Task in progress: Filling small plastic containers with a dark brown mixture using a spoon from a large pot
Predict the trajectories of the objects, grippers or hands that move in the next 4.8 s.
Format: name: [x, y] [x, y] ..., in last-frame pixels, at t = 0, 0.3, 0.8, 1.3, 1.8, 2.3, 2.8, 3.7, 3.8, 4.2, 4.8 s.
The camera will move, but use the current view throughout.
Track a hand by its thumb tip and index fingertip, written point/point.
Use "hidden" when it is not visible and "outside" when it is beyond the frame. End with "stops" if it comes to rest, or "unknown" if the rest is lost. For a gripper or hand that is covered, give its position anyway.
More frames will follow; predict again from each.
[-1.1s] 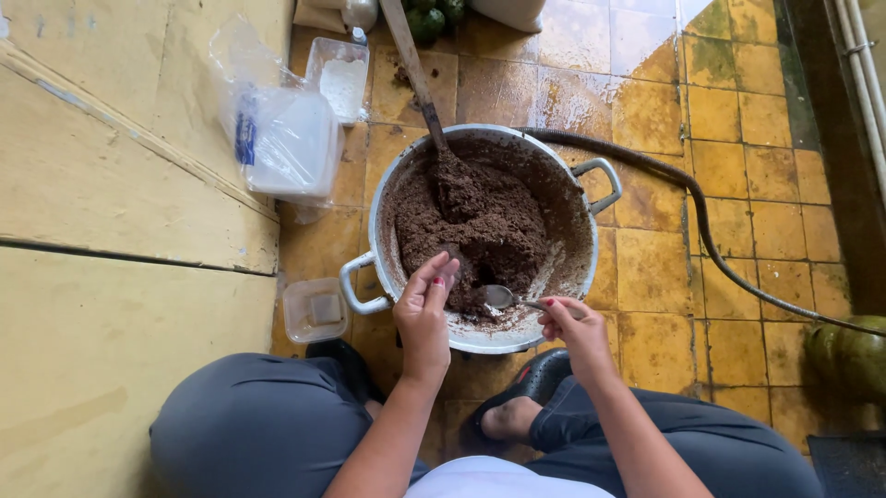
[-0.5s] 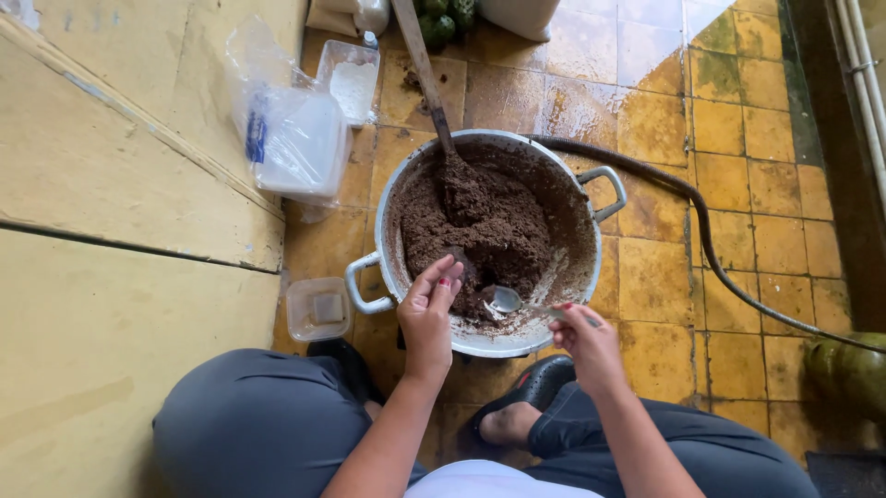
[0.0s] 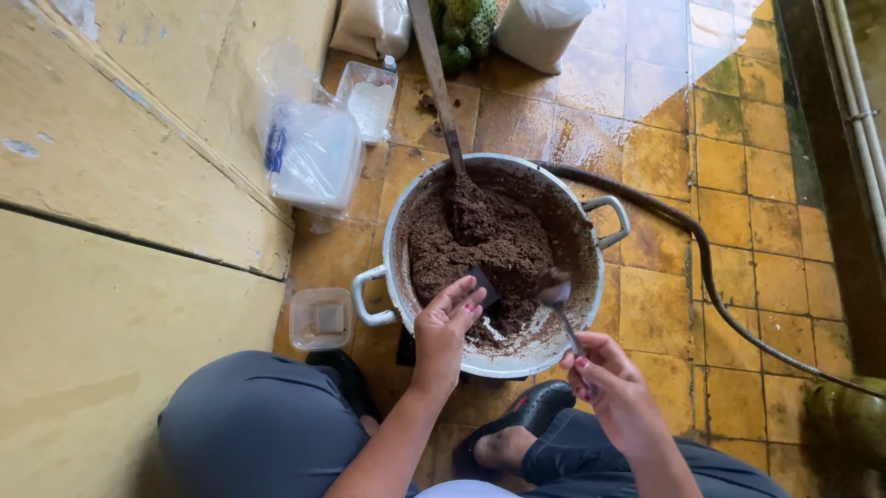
metal spoon: [563, 320] [535, 327] [535, 333] [553, 321] [549, 330] [540, 312] [546, 316] [534, 332] [536, 332] stops
small clear plastic pouch: [480, 288] [493, 303] [493, 307] [495, 305] [478, 301] [477, 299] [478, 297] [487, 306] [489, 308] [496, 320] [496, 326]
left hand: [474, 307]/[472, 278] [488, 317]/[482, 284] [495, 328]/[488, 287] [487, 323]/[480, 284] [472, 319]/[465, 285] [467, 318]/[464, 284] [469, 313]/[462, 281] [478, 323]/[484, 288] [478, 325]/[489, 290] [483, 332]/[495, 296] [479, 333]/[496, 299]
right hand: [578, 366]/[573, 344] [559, 360]/[549, 346] [555, 363]/[547, 349] [572, 358]/[565, 344] [572, 363]/[563, 350] [553, 329]/[553, 331] [584, 358]/[572, 336] [569, 360]/[557, 345] [569, 360]/[559, 345] [578, 358]/[564, 342] [579, 358]/[569, 347]

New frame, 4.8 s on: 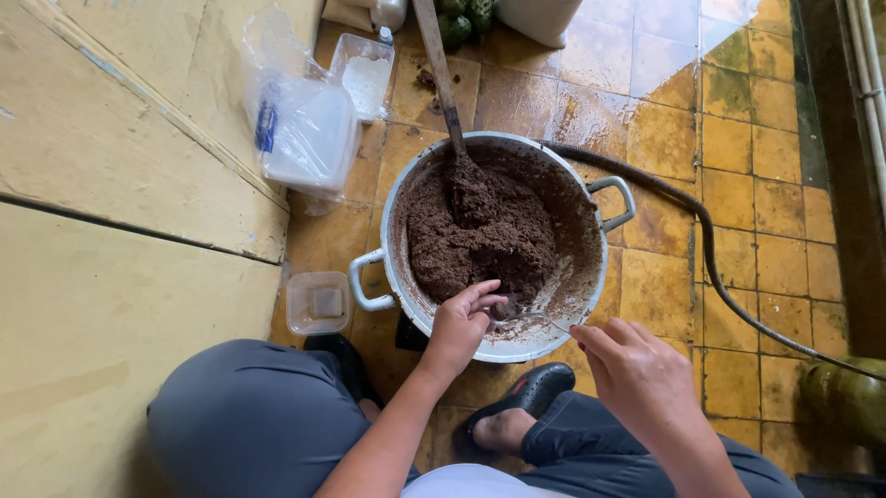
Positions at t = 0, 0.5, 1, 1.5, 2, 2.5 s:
metal spoon: [545, 320] [544, 322] [544, 317] [554, 288] hidden hidden
left hand: [481, 318]/[499, 282] [484, 320]/[505, 287] [482, 328]/[513, 294] [483, 318]/[494, 281] [492, 323]/[504, 286] [497, 309]/[496, 277]
right hand: [585, 344]/[574, 333] [580, 344]/[568, 334] [587, 323]/[573, 321] [597, 317]/[589, 306] [530, 313]/[516, 296] [526, 319]/[521, 306]

